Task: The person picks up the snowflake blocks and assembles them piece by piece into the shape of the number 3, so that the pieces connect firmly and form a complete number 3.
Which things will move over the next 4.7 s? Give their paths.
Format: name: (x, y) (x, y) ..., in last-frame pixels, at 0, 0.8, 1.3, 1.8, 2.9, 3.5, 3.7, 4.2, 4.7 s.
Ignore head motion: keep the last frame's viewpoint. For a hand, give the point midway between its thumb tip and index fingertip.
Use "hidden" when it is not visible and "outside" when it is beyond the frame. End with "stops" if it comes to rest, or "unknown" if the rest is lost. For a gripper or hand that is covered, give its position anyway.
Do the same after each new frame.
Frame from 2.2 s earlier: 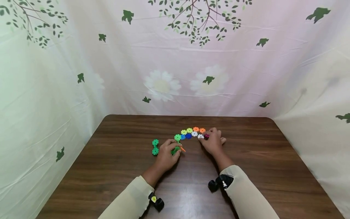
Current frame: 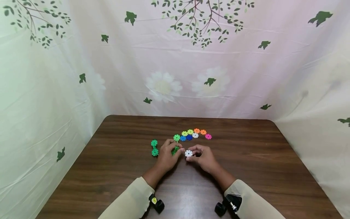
right hand: (190, 155) (188, 156) (188, 155) (189, 153) (190, 153) (200, 144) (202, 142) (207, 140) (208, 142)

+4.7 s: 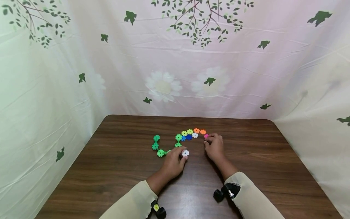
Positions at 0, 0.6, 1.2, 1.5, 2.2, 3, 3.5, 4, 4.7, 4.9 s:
white snowflake block: (195, 135) (195, 135) (195, 135) (195, 135) (196, 140) (197, 144) (194, 149) (192, 152) stops
right hand: (208, 142) (208, 142) (206, 140) (199, 140) (200, 141) (200, 144) (197, 151) (195, 154) stops

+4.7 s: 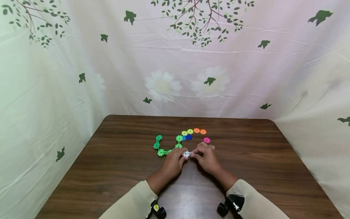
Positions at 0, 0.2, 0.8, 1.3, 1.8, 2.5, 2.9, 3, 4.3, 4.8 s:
pink snowflake block: (207, 140) (207, 140) (207, 140) (207, 140) (207, 141) (207, 140) (207, 140) (207, 141) (200, 145) (194, 152)
right hand: (193, 156) (193, 155) (196, 153) (200, 150) (207, 143) (209, 139) (209, 141) (209, 142) (201, 147) (196, 154)

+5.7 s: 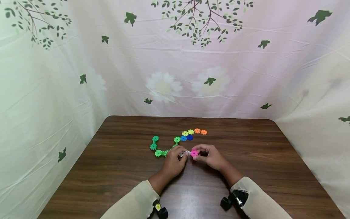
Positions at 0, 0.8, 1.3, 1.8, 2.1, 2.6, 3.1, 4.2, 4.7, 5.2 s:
right hand: (196, 156) (195, 158) (194, 158) (194, 156) (196, 155) (197, 145) (195, 139) (193, 139) (193, 139) (196, 141)

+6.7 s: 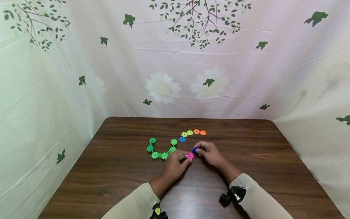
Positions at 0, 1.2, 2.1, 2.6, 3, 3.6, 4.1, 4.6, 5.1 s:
green snowflake block chain: (150, 148) (150, 148) (153, 139) stops
dark blue snowflake block: (195, 150) (193, 152) (190, 155) stops
right hand: (198, 151) (196, 153) (194, 156) (194, 148) (191, 143) (187, 142) stops

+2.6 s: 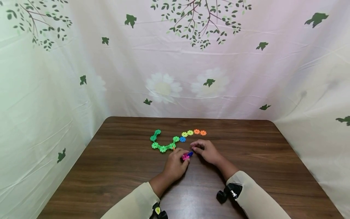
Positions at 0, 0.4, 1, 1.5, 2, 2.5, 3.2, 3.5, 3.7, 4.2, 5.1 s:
light blue snowflake block: (183, 139) (183, 139) (183, 139) (182, 139) (182, 139) (182, 139) (181, 140) (183, 140) (184, 141) (187, 140) (194, 145)
right hand: (195, 148) (191, 143) (187, 142) (186, 142) (186, 142) (186, 142) (184, 142) (184, 142) (185, 143) (187, 140) (195, 148)

